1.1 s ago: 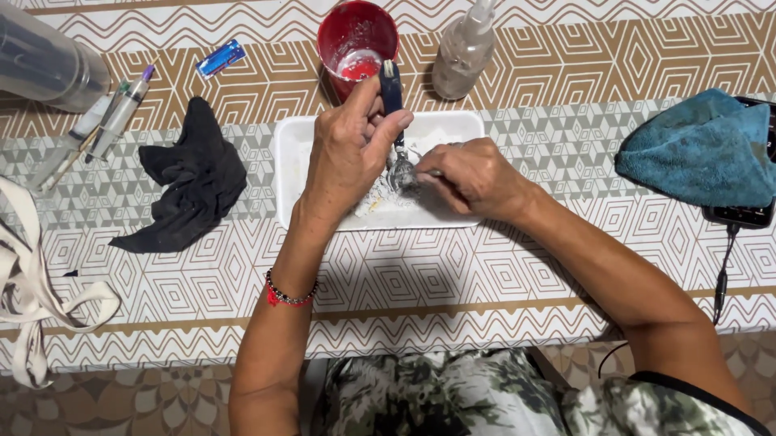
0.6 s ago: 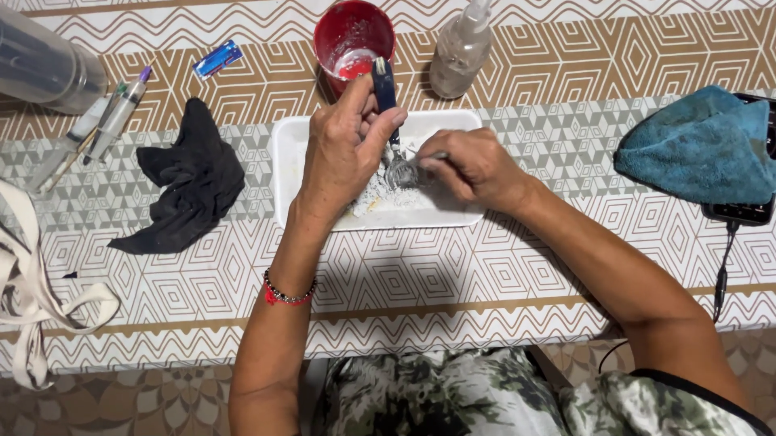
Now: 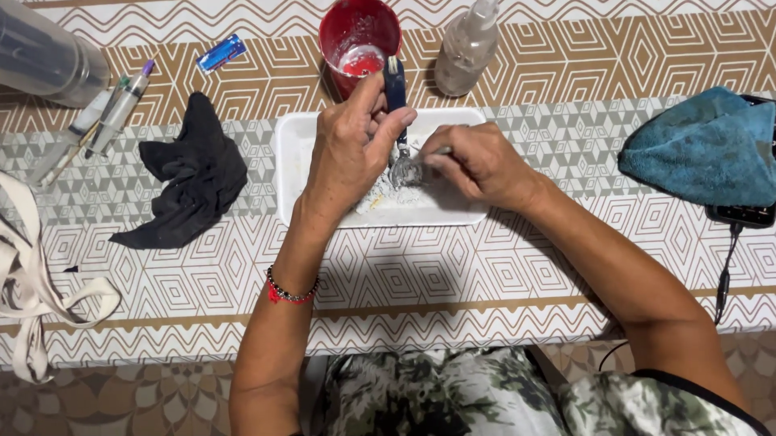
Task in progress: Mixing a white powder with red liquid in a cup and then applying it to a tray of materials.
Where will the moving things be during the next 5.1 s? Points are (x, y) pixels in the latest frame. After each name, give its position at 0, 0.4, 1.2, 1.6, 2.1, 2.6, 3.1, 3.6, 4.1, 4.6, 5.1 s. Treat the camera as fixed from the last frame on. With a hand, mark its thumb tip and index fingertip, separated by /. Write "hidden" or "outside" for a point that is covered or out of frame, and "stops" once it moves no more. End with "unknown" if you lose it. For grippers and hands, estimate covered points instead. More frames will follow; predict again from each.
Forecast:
spoon with dark blue handle: (400, 126) (401, 127) (405, 118) (387, 151) (388, 245) (398, 235) (398, 231) (395, 235) (395, 238) (385, 252) (275, 48)
small metal knife: (440, 151) (436, 152) (435, 155) (458, 127) (443, 195) (431, 207) (431, 179) (425, 186) (433, 213) (449, 176) (449, 174)
left hand: (412, 110)/(397, 95) (413, 110)/(391, 111) (420, 117)/(406, 91) (405, 151)/(385, 131) (400, 292)/(410, 286) (402, 311)/(418, 271) (404, 289)/(415, 271) (400, 279)/(410, 275) (402, 279)/(413, 266) (378, 293)/(389, 278) (302, 66)/(267, 52)
right hand: (428, 159)/(428, 161) (425, 160)/(423, 155) (431, 168)/(439, 166) (454, 128)/(454, 122) (465, 209)/(463, 201) (454, 216)/(440, 213) (447, 193)/(431, 187) (440, 199)/(430, 194) (452, 228)/(437, 218) (456, 202)/(445, 180) (442, 206)/(448, 168)

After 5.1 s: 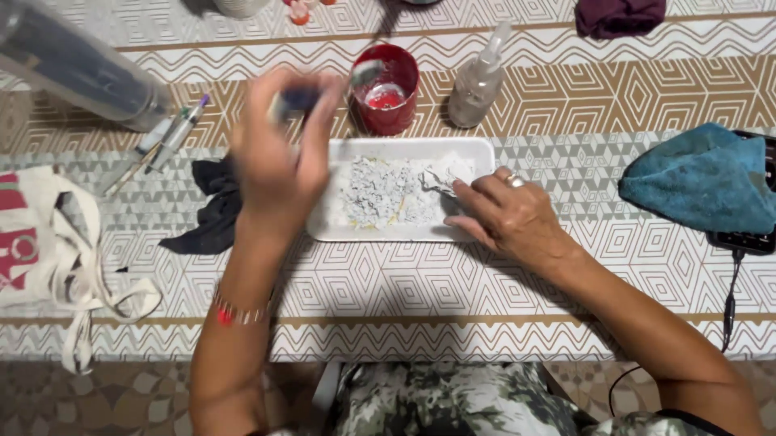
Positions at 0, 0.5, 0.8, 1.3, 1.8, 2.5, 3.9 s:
spoon with dark blue handle: (323, 91) (368, 62) (345, 63) stops
black cloth: (216, 206) (216, 206) (216, 206) (350, 194) (388, 210) (391, 241) (331, 202)
left hand: (340, 104)/(314, 94) (381, 67)/outside (292, 170)/(262, 131) (354, 216)/(339, 242) (364, 231)/(385, 231) (414, 263)/(394, 209) (326, 177)/(331, 166)
right hand: (452, 225)/(457, 192) (432, 241)/(440, 211) (449, 242)/(448, 214) (346, 248)/(326, 190) (392, 221)/(393, 237) (400, 342)/(367, 271) (385, 226)/(378, 214)

